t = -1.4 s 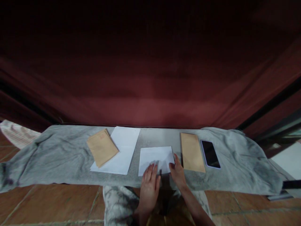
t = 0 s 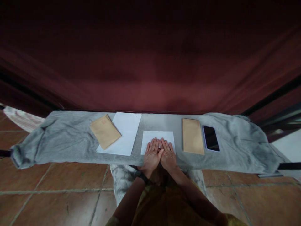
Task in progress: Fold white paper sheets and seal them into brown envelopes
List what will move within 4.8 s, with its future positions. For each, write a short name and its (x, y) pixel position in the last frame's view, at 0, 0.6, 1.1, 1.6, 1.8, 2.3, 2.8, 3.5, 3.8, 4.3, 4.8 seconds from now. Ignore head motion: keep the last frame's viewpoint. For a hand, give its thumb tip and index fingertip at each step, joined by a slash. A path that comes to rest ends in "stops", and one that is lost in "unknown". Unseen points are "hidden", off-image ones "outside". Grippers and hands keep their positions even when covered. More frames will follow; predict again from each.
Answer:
left hand: (162, 151)/(160, 141) (152, 149)/(145, 141) (158, 143)/(159, 135) (154, 140)/(150, 132) (153, 140)/(148, 132) (153, 140)/(148, 133) (154, 141)/(149, 133) (152, 143)/(147, 135) (157, 143)/(156, 134) (156, 141)/(153, 133) (151, 149)/(146, 141)
right hand: (161, 152)/(159, 141) (169, 151)/(172, 142) (159, 141)/(158, 135) (161, 140)/(164, 132) (163, 140)/(168, 132) (164, 140)/(170, 132) (165, 140)/(170, 132) (167, 141)/(171, 133) (163, 142)/(163, 135) (162, 141)/(165, 133) (168, 143)/(173, 135)

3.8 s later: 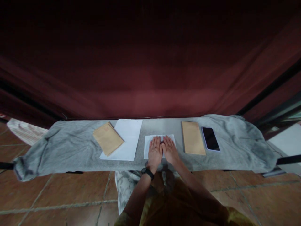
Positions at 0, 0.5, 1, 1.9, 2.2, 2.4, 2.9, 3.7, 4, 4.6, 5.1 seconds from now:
left hand: (159, 146)/(158, 138) (157, 144)/(154, 137) (153, 153)/(148, 145) (153, 153)/(147, 145) (153, 153)/(147, 145) (154, 154)/(147, 145) (155, 153)/(148, 145) (159, 151)/(159, 141) (160, 154)/(162, 143) (158, 149)/(155, 140) (156, 147)/(154, 139)
right hand: (164, 145)/(164, 138) (164, 144)/(166, 137) (170, 146)/(173, 138) (170, 146)/(173, 138) (170, 146)/(173, 138) (170, 146)/(173, 138) (169, 146)/(173, 138) (166, 145)/(166, 138) (157, 149)/(156, 141) (165, 146)/(168, 138) (167, 147)/(170, 139)

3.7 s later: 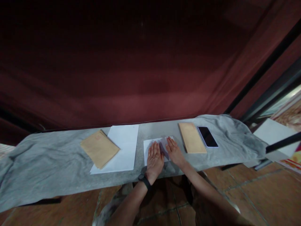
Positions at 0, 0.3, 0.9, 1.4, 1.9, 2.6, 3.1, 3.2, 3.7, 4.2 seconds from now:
left hand: (160, 156)/(159, 144) (161, 158)/(162, 146) (159, 153)/(155, 144) (157, 151)/(153, 143) (158, 149)/(158, 140) (158, 148)/(151, 141) (160, 152)/(156, 142) (163, 156)/(161, 145) (166, 161)/(164, 150) (168, 162)/(164, 151)
right hand: (167, 147)/(166, 140) (158, 153)/(156, 145) (166, 149)/(168, 140) (168, 150)/(170, 141) (159, 146)/(159, 140) (166, 146)/(169, 138) (168, 151)/(169, 140) (165, 155)/(164, 144) (165, 161)/(163, 149) (168, 159)/(166, 148)

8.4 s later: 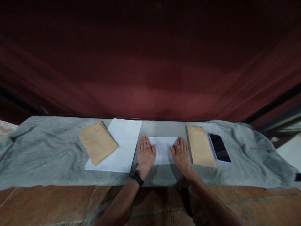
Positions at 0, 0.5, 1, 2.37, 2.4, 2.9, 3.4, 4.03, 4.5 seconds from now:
left hand: (152, 146)/(147, 138) (160, 151)/(161, 141) (161, 148)/(154, 139) (174, 184)/(173, 165) (175, 185)/(174, 165) (161, 159)/(162, 153) (163, 150)/(157, 141) (162, 149)/(155, 139) (160, 148)/(151, 138)
right hand: (172, 148)/(178, 139) (164, 150)/(163, 142) (168, 147)/(174, 138) (162, 157)/(157, 149) (162, 157)/(157, 149) (163, 153)/(160, 144) (164, 150)/(162, 140) (167, 147)/(172, 138) (170, 148)/(177, 139)

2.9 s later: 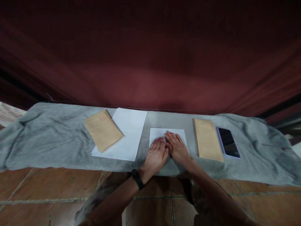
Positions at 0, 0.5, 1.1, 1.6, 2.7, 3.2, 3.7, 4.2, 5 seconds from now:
left hand: (167, 150)/(167, 144) (168, 141)/(162, 132) (167, 140)/(161, 130) (165, 139)/(156, 129) (168, 151)/(167, 138) (169, 151)/(167, 139) (170, 149)/(168, 138) (166, 140)/(167, 131) (161, 138)/(157, 129)
right hand: (168, 144)/(165, 135) (170, 141)/(168, 132) (172, 138)/(178, 130) (176, 139)/(183, 131) (170, 151)/(174, 138) (177, 149)/(183, 137) (178, 145)/(180, 134) (168, 139)/(168, 132) (172, 138)/(180, 130)

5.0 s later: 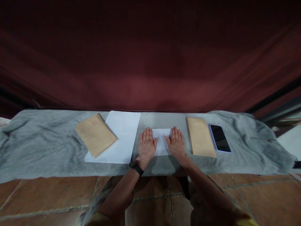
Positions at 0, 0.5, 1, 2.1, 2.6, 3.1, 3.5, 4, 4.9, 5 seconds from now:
left hand: (156, 139)/(151, 130) (149, 137)/(146, 130) (150, 136)/(150, 132) (152, 142)/(154, 133) (147, 141)/(145, 128) (152, 141)/(152, 132) (164, 150)/(165, 137) (159, 146)/(155, 135) (161, 142)/(159, 133) (160, 142)/(160, 133)
right hand: (167, 138)/(173, 129) (163, 147)/(164, 136) (155, 156)/(159, 140) (182, 137)/(182, 133) (179, 147)/(179, 136) (174, 146)/(173, 138) (163, 148)/(162, 137) (167, 147)/(170, 137) (165, 140)/(164, 132) (162, 141)/(161, 133)

